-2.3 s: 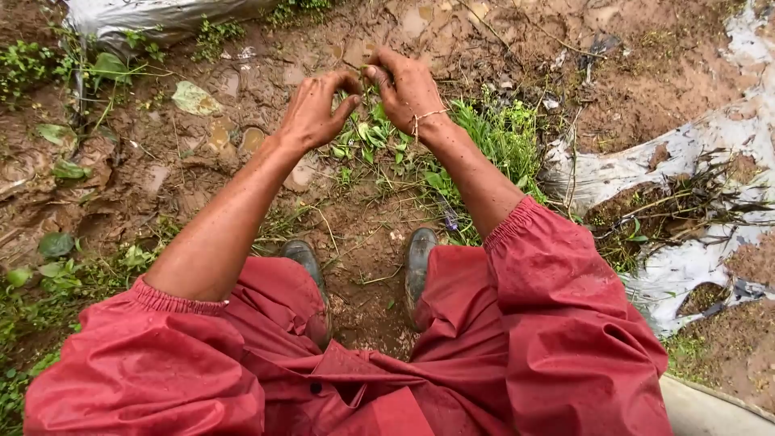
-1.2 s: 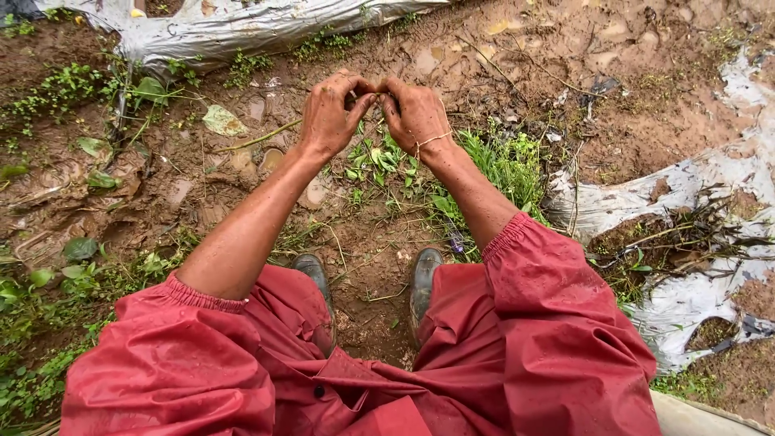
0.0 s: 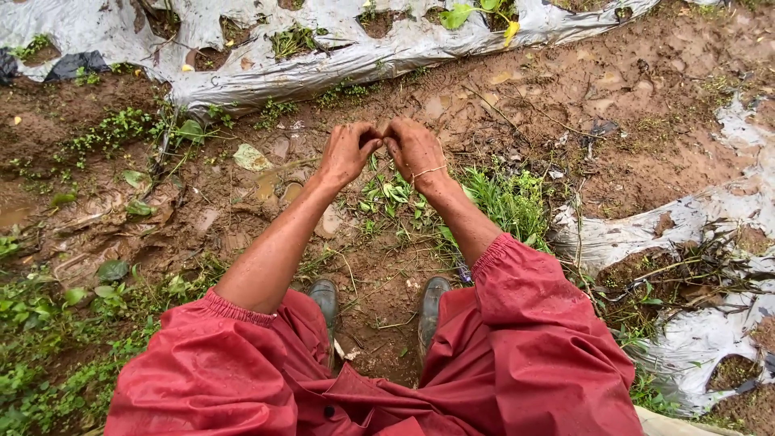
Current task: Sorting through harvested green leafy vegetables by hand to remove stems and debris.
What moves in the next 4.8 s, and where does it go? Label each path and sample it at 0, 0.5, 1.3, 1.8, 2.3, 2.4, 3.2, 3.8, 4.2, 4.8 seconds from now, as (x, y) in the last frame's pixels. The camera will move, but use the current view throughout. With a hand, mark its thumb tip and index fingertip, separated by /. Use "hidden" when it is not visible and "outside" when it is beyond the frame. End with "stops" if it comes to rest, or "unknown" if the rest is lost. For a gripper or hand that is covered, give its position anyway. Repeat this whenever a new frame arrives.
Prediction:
thin green plant stem: (380, 140) (308, 179) (384, 136) (314, 158) (383, 141) (384, 139) (312, 156) (312, 167) (318, 177) (314, 149)
left hand: (378, 145)/(378, 144) (376, 141)/(377, 139) (387, 133)/(385, 129) (383, 144)/(385, 142) (383, 134)/(386, 136) (379, 133)/(382, 133) (380, 140)/(381, 137) stops
right hand: (389, 142)/(388, 140) (383, 140)/(388, 136) (390, 140)/(388, 136) (390, 140)/(391, 138) (399, 130)/(400, 130) (405, 133)/(402, 123) (400, 130)/(400, 129) (391, 139)/(396, 138) stops

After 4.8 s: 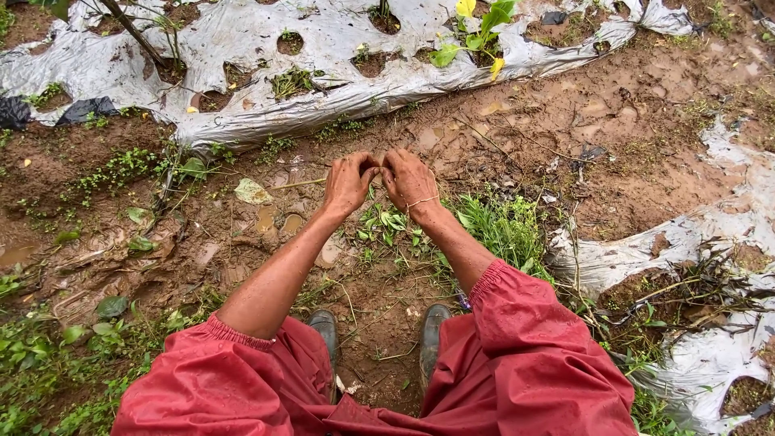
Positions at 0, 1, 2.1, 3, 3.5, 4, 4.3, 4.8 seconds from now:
thin green plant stem: (312, 182) (379, 159) (319, 191) (321, 186) (322, 197) (389, 167) (378, 164) (317, 192)
right hand: (384, 171)/(388, 170) (384, 161)/(385, 160) (392, 167)/(387, 179) (384, 176)/(387, 187) (395, 171)/(403, 177) (393, 161)/(392, 174) (381, 173)/(380, 162) (386, 173)/(389, 184)

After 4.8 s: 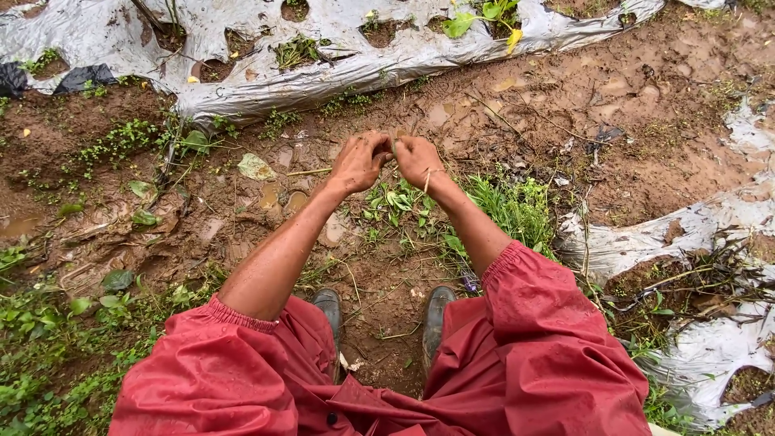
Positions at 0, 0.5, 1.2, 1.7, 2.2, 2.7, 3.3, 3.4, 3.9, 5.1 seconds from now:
thin green plant stem: (322, 171) (379, 142) stops
left hand: (385, 159)/(386, 158) (377, 127)/(379, 123) (371, 138)/(370, 135) (379, 153)/(372, 153) (379, 151)/(380, 150) (384, 147)/(386, 145) (376, 161)/(377, 158) (374, 162)/(374, 158) (377, 157)/(374, 153) (376, 156)/(369, 151)
right hand: (394, 151)/(398, 164) (379, 157)/(382, 138) (389, 149)/(391, 150) (392, 151)/(396, 154) (392, 152)/(392, 154) (390, 146)/(389, 150) (388, 157)/(393, 153) stops

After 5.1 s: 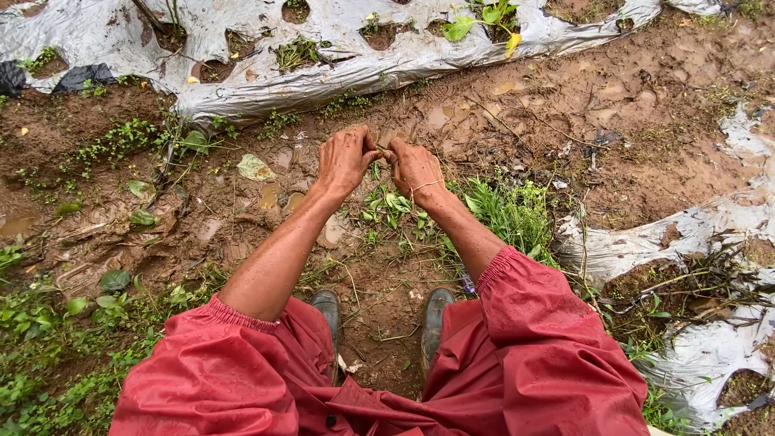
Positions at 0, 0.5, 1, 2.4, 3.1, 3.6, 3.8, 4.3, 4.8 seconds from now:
thin green plant stem: (381, 148) (382, 148) (379, 144) (385, 150) (385, 148) (395, 161) (384, 163) (462, 153) hidden
left hand: (376, 157)/(369, 152) (380, 154)/(372, 149) (371, 145)/(371, 138) (376, 156)/(373, 154) (376, 153)/(375, 154) (376, 170)/(374, 169) (371, 170)/(374, 173) (452, 168)/(457, 169) (400, 175)/(388, 152)
right hand: (390, 155)/(394, 159) (388, 152)/(392, 156) (392, 154)/(393, 154) (389, 157)/(396, 163) (394, 153)/(396, 152) (424, 136)/(429, 130) (494, 153)/(493, 149) (535, 206)/(530, 204) (536, 210)/(532, 204)

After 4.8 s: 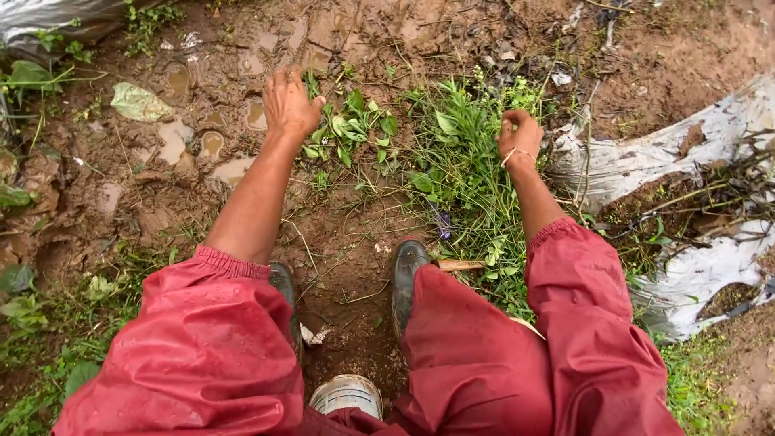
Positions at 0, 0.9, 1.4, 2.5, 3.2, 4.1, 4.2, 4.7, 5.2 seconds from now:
leafy green sprig bunch: (504, 136) (486, 74) (270, 35) (151, 65) (187, 74) (155, 55) (165, 59) (135, 71) (182, 96)
left hand: (319, 101)/(294, 68) (350, 119)/(349, 92) (271, 123)/(270, 104) (170, 111)/(172, 99) (241, 116)/(209, 84) (208, 85)/(134, 66) (214, 83)/(143, 64) (177, 82)/(157, 82) (241, 131)/(208, 107)
right hand: (506, 124)/(501, 116) (500, 10)/(505, 43) outside (313, 96)/(316, 99) (266, 133)/(273, 128) (303, 113)/(314, 70) (261, 129)/(259, 107) (286, 117)/(283, 124) (310, 99)/(295, 74)

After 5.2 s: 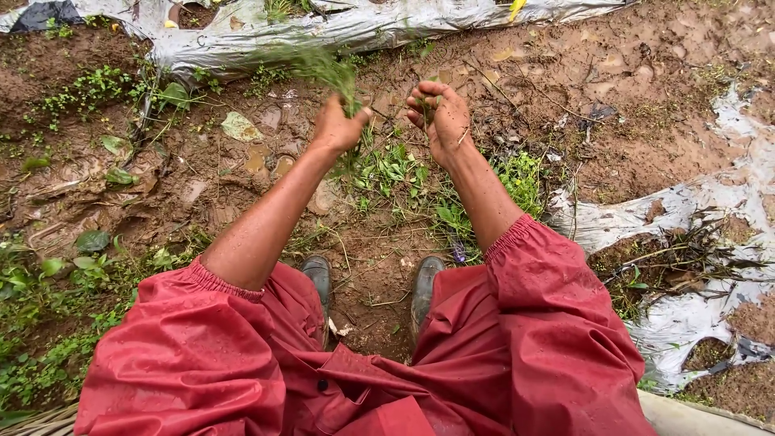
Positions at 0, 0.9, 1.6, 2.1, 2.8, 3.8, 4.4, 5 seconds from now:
leafy green sprig bunch: (341, 87) (383, 127) (382, 132) (386, 130) (377, 133) (378, 131) (378, 133) (381, 137)
left hand: (369, 117)/(348, 101) (390, 91)/(386, 92) (388, 98)/(384, 97) (381, 94)/(380, 95) (379, 82)/(370, 87) (381, 88)/(373, 91) (382, 88)/(379, 89) (387, 96)/(379, 101)
right hand: (427, 99)/(422, 82) (401, 103)/(399, 96) (393, 101)/(397, 98) (403, 94)/(396, 94) (391, 99)/(399, 97) (404, 104)/(396, 92) (395, 112)/(381, 102) (401, 103)/(398, 105)

